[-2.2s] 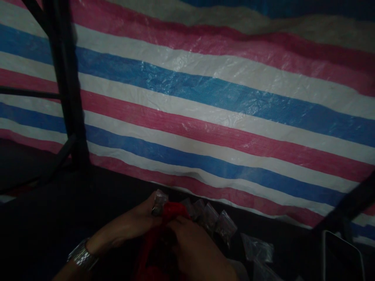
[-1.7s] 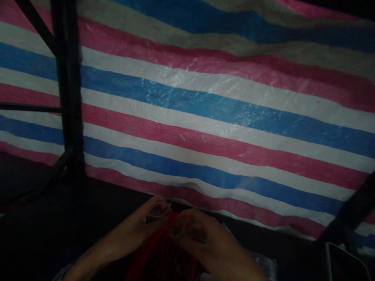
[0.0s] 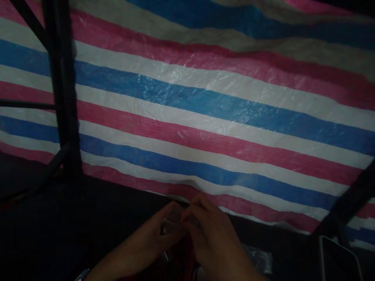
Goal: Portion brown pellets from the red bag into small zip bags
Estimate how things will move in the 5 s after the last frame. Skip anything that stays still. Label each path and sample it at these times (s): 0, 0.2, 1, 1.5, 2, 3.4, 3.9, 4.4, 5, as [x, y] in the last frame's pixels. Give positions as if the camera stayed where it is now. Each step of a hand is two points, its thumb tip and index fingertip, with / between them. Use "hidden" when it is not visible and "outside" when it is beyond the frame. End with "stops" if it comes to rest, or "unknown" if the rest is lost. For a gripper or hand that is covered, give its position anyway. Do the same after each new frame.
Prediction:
small clear zip bag: [172, 222] [175, 220] [184, 213] [183, 213] [188, 219] outside outside outside outside
left hand: [187, 229]/[191, 217] [189, 234]/[193, 212] [191, 232]/[194, 227] [183, 202]/[188, 207] unknown
right hand: [191, 222]/[178, 226] [195, 216]/[184, 219] [193, 204]/[190, 195] [194, 203]/[191, 190] [202, 201]/[197, 196] [239, 266]/[223, 261] outside/[212, 273] outside/[213, 278] outside/[210, 280]

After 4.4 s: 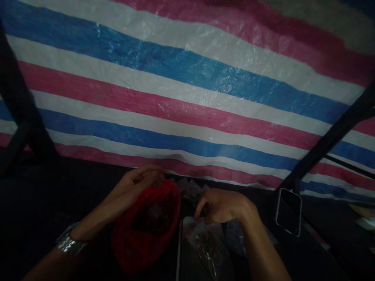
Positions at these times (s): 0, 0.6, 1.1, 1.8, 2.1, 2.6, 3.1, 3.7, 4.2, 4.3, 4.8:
small clear zip bag: [206, 247] [207, 247] [205, 242] [169, 191] [159, 191] [133, 210] [130, 211] [127, 209] [134, 210] [136, 209] [138, 207]
small clear plastic scoop: [155, 212] [155, 212] [155, 212] hidden hidden hidden hidden hidden [167, 208] [168, 209] [169, 215]
left hand: [162, 169]/[164, 173] [160, 169]/[163, 172] [161, 169]/[164, 173] [177, 196]/[183, 187] [166, 192]/[175, 192] [147, 195]/[151, 208] [144, 195]/[146, 209] [144, 197]/[147, 202] [151, 201]/[154, 203] [152, 202]/[154, 204] [150, 204]/[157, 200]
right hand: [210, 224]/[194, 223] [204, 228]/[192, 225] [204, 231]/[192, 229] [187, 191]/[176, 194] [182, 188]/[172, 187] [156, 207]/[149, 207] [155, 206]/[143, 201] [164, 215]/[159, 207] [176, 210]/[167, 208] [176, 211]/[166, 208] [176, 216]/[166, 215]

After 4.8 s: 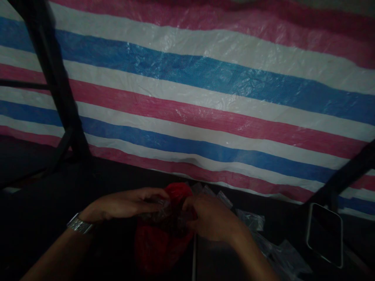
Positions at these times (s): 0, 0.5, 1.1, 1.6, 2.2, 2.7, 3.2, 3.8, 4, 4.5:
small clear zip bag: [157, 209] [160, 207] [184, 194] [183, 186] [224, 250] [227, 255] [227, 255] [223, 249] [196, 211] [189, 201]
left hand: [168, 208]/[173, 204] [165, 204]/[176, 194] [180, 200]/[191, 184] [181, 179]/[191, 186] [173, 170]/[178, 175] [173, 169]/[177, 176] [174, 170]/[177, 177] [179, 177]/[184, 182] [196, 198]/[198, 197] [190, 185]/[191, 191]
right hand: [192, 222]/[182, 220] [181, 207]/[176, 193] [193, 181]/[187, 176] [193, 188]/[183, 176] [229, 233]/[220, 226] [235, 222]/[225, 221] [232, 227]/[219, 225] [214, 231]/[209, 231] [199, 206]/[197, 207] [198, 188]/[195, 180]

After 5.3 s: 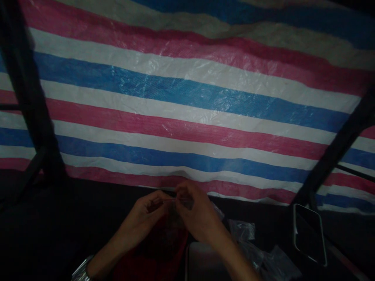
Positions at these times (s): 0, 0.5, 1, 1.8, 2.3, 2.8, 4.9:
small clear zip bag: [172, 219] [207, 198] [195, 210] stops
small clear zip bag: [242, 230] [242, 230] [242, 230] [172, 203] [167, 202] [172, 216] hidden
left hand: [176, 200]/[176, 206] [171, 192]/[174, 191] [169, 190]/[168, 197] [174, 202]/[180, 189] [173, 202]/[177, 193] [176, 209]/[183, 209] unknown
right hand: [178, 203]/[173, 194] [213, 188]/[207, 179] [227, 201]/[225, 199] [174, 199]/[170, 197] [175, 204]/[169, 197] [184, 198]/[180, 201] [167, 251]/[148, 251]

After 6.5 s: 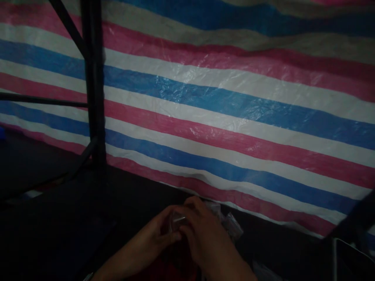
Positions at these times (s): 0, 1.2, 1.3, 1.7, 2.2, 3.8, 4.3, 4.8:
small clear plastic scoop: [179, 221] hidden hidden hidden [188, 209] hidden hidden [177, 237]
small clear zip bag: [171, 225] [122, 256] [119, 258] [127, 257] [164, 222] hidden hidden hidden
right hand: [188, 228]/[168, 214] [172, 257]/[160, 241] [173, 260]/[160, 242] [173, 255]/[162, 239] [190, 222]/[183, 207] [177, 277]/[159, 265] outside/[154, 277] [186, 244]/[175, 232]

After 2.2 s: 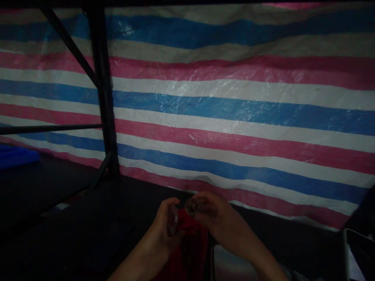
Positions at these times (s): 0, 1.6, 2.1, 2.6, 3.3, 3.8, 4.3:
small clear plastic scoop: [192, 207] hidden hidden [184, 232] [182, 226] [189, 238] hidden
small clear zip bag: [172, 219] hidden hidden hidden [175, 236] [143, 238] hidden
right hand: [194, 218]/[187, 205] [188, 268]/[172, 258] outside/[168, 268] [192, 238]/[182, 228] [191, 226]/[172, 221] [195, 239]/[181, 236] [183, 249]/[172, 240]

